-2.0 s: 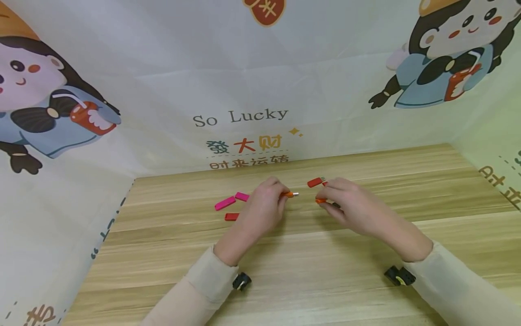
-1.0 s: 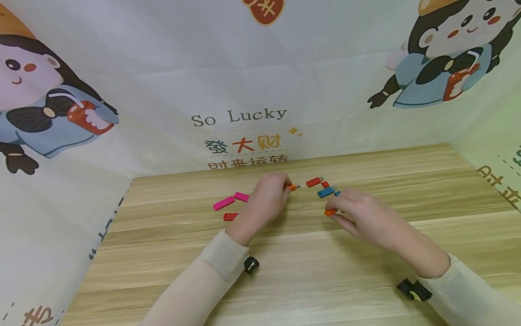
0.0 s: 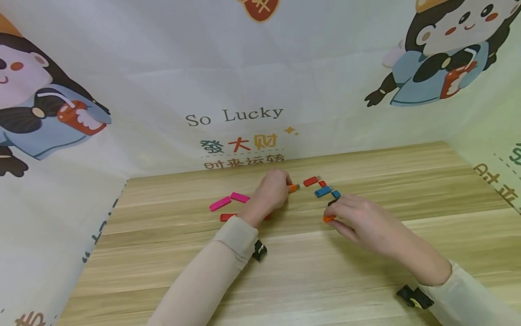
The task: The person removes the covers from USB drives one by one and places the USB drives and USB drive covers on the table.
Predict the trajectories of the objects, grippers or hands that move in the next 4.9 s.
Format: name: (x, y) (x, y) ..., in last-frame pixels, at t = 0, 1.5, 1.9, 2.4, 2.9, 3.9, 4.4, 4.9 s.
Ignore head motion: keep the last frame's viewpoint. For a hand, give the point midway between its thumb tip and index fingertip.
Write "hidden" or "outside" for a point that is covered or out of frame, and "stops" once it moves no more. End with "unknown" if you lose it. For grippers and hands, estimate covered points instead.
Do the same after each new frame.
orange USB cover: (329, 218) (324, 217) (319, 210) (316, 201) (311, 194) (302, 193) stops
left hand: (281, 185) (282, 181) (282, 178) (279, 179) (271, 184) (259, 204) stops
right hand: (316, 218) (312, 216) (309, 210) (307, 202) (302, 195) (293, 193) stops

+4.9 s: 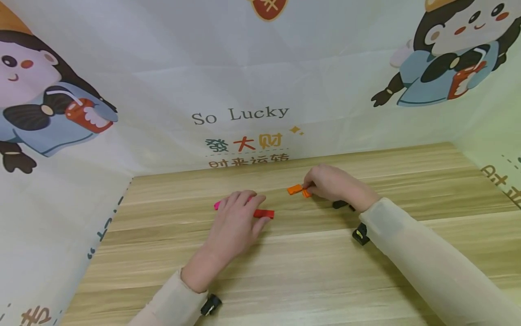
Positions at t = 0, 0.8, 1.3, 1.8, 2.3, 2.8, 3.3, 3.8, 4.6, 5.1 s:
pink USB drive: (217, 206) (217, 206) (217, 206) (217, 206) (217, 206) (230, 202) (230, 202) (228, 206) (239, 201) (260, 206)
pink USB cover: (232, 199) (232, 199) (232, 199) (232, 199) (232, 199) (232, 198) (233, 200) (232, 203) (244, 197) (265, 201)
left hand: (261, 205) (250, 195) (240, 189) (230, 186) (220, 187) (221, 197) (222, 201) (220, 202) (231, 199) (249, 202)
right hand: (297, 190) (296, 189) (303, 190) (312, 200) (319, 205) (321, 210) (321, 215) (315, 214) (306, 206) (300, 202)

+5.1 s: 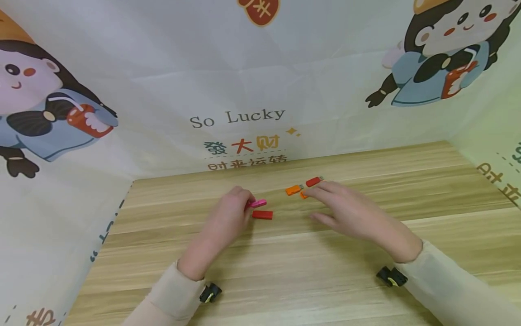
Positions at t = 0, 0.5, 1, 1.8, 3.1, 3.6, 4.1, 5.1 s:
pink USB drive: (255, 205) (272, 206) (284, 209) (292, 210) stops
pink USB cover: (263, 202) (280, 204) (293, 207) (301, 208) stops
left hand: (248, 203) (264, 205) (276, 207) (284, 208) stops
right hand: (297, 202) (288, 202) (285, 205) (288, 210) stops

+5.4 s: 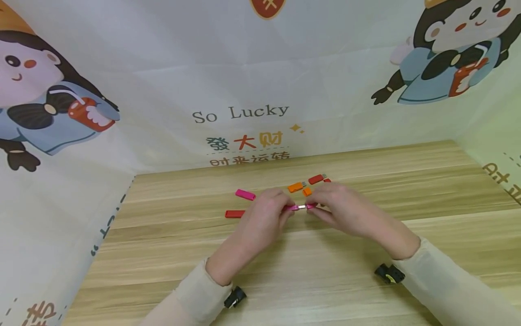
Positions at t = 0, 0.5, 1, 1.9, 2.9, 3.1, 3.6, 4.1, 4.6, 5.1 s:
pink USB drive: (293, 208) (293, 206) (298, 204) (307, 200) stops
pink USB cover: (311, 206) (320, 203) (329, 205) (340, 214) (340, 217) (339, 217) (339, 217) (335, 211) (329, 206) (322, 206)
left hand: (287, 206) (285, 206) (289, 201) (295, 197) (297, 197) (297, 196) (297, 195) (294, 194) (287, 196) (279, 204)
right hand: (298, 207) (306, 204) (315, 206) (327, 214) (326, 217) (326, 217) (325, 217) (322, 211) (317, 207) (312, 206)

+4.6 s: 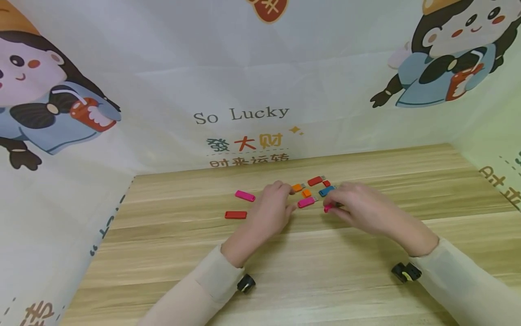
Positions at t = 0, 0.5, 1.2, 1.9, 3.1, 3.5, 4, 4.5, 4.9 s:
pink USB cover: (328, 207) (321, 207) stops
left hand: (287, 197) (279, 205) (255, 211) (245, 209) (236, 190) (240, 188) (246, 191) (238, 190) (240, 188)

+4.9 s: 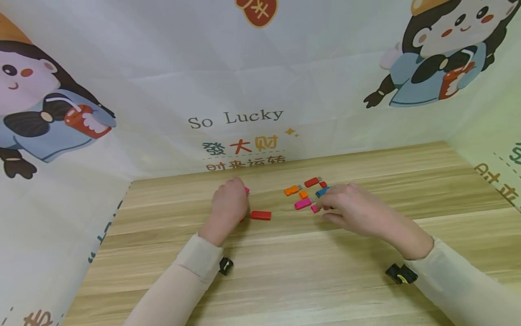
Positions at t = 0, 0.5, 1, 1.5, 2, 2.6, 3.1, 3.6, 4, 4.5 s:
pink USB drive: (247, 191) (251, 186) (261, 194) (271, 198) (281, 205) (290, 211) (292, 212) stops
left hand: (237, 191) (240, 193) (250, 194) (261, 198) (272, 204) (281, 209) (284, 209) (285, 210) stops
right hand: (309, 212) (305, 209) (298, 205) (292, 207) (288, 206) (283, 208) (285, 210) (287, 212) stops

